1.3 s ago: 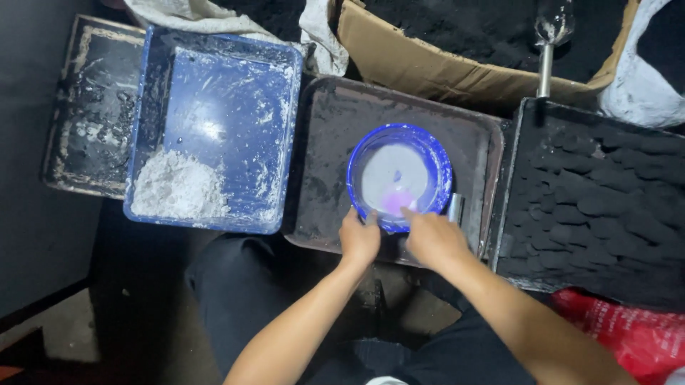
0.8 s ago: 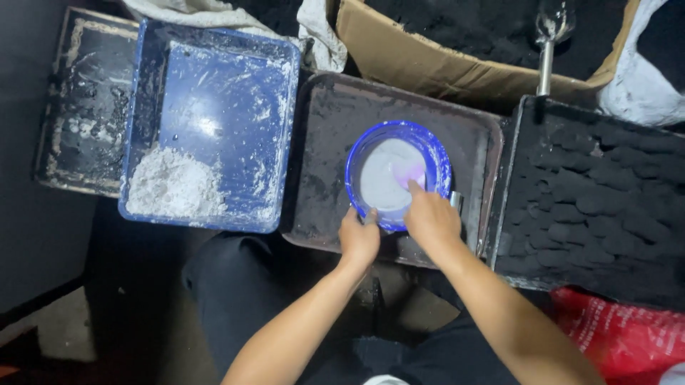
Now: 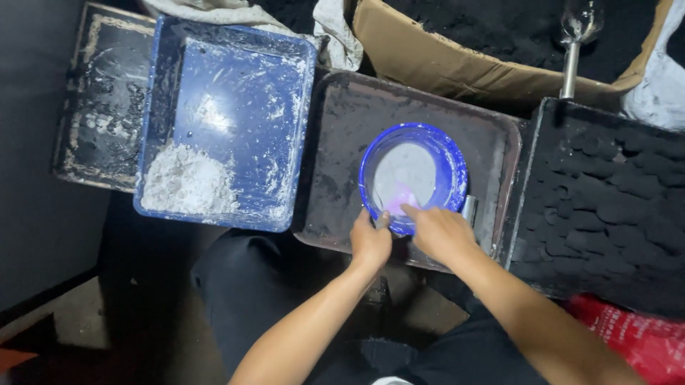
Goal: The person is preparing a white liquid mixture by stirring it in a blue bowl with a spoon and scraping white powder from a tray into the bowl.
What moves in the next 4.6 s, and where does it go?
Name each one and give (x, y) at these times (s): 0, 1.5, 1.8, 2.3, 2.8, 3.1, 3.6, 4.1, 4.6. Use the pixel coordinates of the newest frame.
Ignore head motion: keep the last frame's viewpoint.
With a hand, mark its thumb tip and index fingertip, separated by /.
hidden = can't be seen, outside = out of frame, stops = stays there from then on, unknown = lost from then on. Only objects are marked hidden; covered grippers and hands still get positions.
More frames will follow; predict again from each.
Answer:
purple plastic spoon: (405, 204) (419, 174) (407, 203) (415, 214) (409, 201) (415, 191) (419, 224) (440, 206) (414, 206)
round blue bowl: (412, 178) (416, 179) (415, 182) (414, 198) (423, 201) (425, 198) stops
left hand: (390, 212)/(373, 207) (394, 212)/(374, 207) (386, 210)/(373, 206) (368, 206)/(347, 192) (377, 204)/(370, 180) (379, 205)/(368, 182) (381, 208)/(368, 188) stops
right hand: (423, 232)/(403, 209) (426, 201)/(412, 181) (433, 226)/(409, 211) (453, 228)/(427, 220) (438, 200)/(414, 203) (442, 209)/(415, 194) (448, 246)/(423, 229) (444, 240)/(440, 217) (440, 229)/(416, 214)

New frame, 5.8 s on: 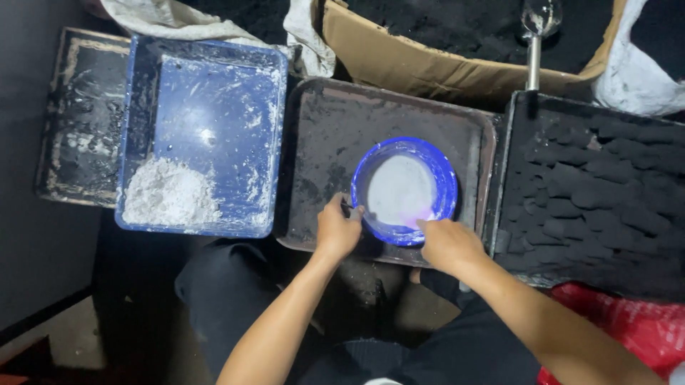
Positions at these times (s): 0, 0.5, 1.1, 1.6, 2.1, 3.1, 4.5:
purple plastic spoon: (421, 220) (407, 185) (389, 194) (406, 222) (405, 188) (426, 200) (428, 199)
right hand: (428, 246)/(423, 238) (413, 214)/(403, 190) (398, 222)/(383, 202) (419, 241)/(405, 230) (412, 213)/(399, 192) (423, 225)/(417, 215) (430, 220)/(424, 221)

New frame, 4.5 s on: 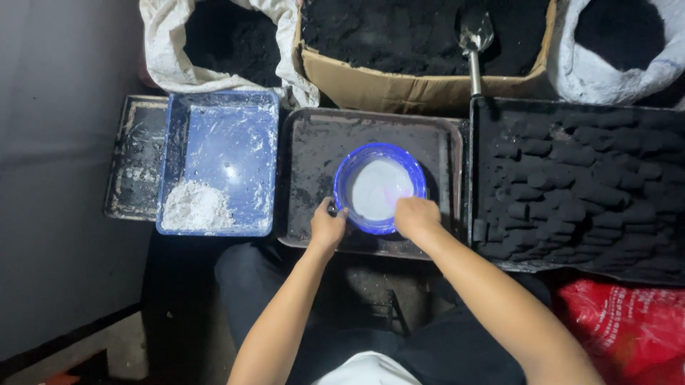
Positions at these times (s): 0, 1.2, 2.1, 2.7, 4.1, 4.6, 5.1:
purple plastic spoon: (402, 196) (377, 184) (391, 182) (391, 183) (390, 185) (404, 183) (409, 190)
right hand: (405, 213)/(403, 216) (380, 205)/(372, 190) (394, 203)/(389, 195) (393, 202)/(388, 191) (402, 203)/(384, 191) (412, 198)/(403, 194) (414, 205)/(410, 208)

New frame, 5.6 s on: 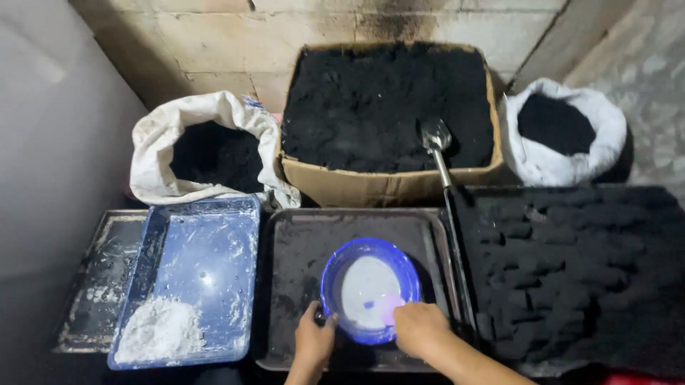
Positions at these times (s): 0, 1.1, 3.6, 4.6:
purple plastic spoon: (395, 311) (369, 310) (390, 315) (368, 299)
right hand: (409, 331)/(406, 329) (389, 333)/(376, 324) (400, 333)/(398, 331) (382, 321)/(371, 316)

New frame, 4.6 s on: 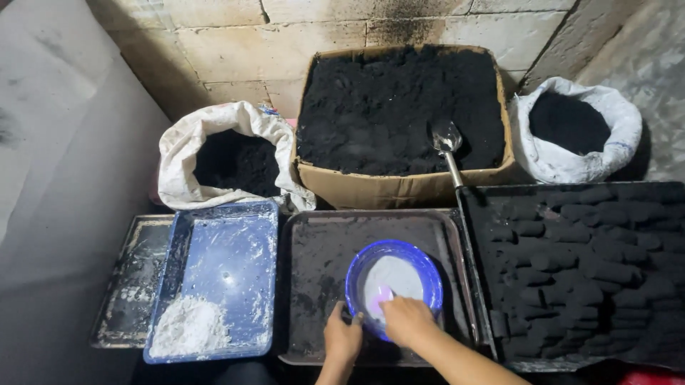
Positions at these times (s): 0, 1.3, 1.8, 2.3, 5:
purple plastic spoon: (383, 299) (380, 295) (398, 281) (425, 285) (403, 307)
left hand: (359, 314)/(350, 305) (361, 317)/(349, 307) (360, 317)/(354, 310) (364, 317)/(354, 307) (356, 317)/(334, 305)
right hand: (396, 320)/(386, 315) (393, 317)/(382, 305) (418, 298)/(399, 290) (442, 298)/(435, 295) (420, 312)/(419, 318)

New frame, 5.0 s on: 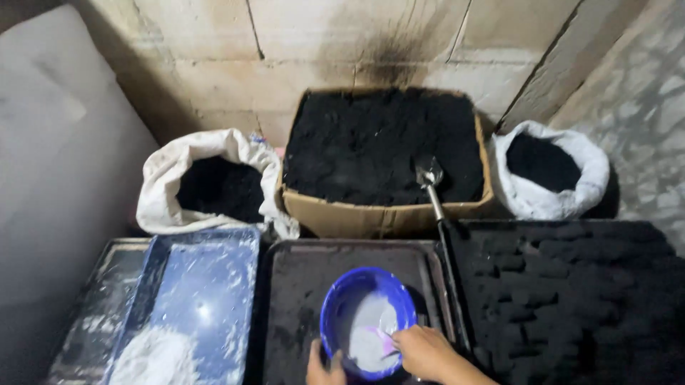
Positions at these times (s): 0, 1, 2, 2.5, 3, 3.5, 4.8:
purple plastic spoon: (390, 342) (403, 310) (383, 316) (396, 324) (368, 329) (373, 302) (389, 323)
left hand: (341, 353)/(318, 340) (339, 357)/(322, 346) (334, 357)/(327, 347) (337, 355)/(330, 345) (336, 358)/(333, 349) (334, 355)/(331, 348) (321, 365)/(322, 364)
right hand: (407, 347)/(406, 355) (423, 318)/(422, 314) (419, 323)/(398, 312) (417, 326)/(416, 330) (379, 328)/(379, 343) (403, 314)/(389, 298) (423, 356)/(406, 328)

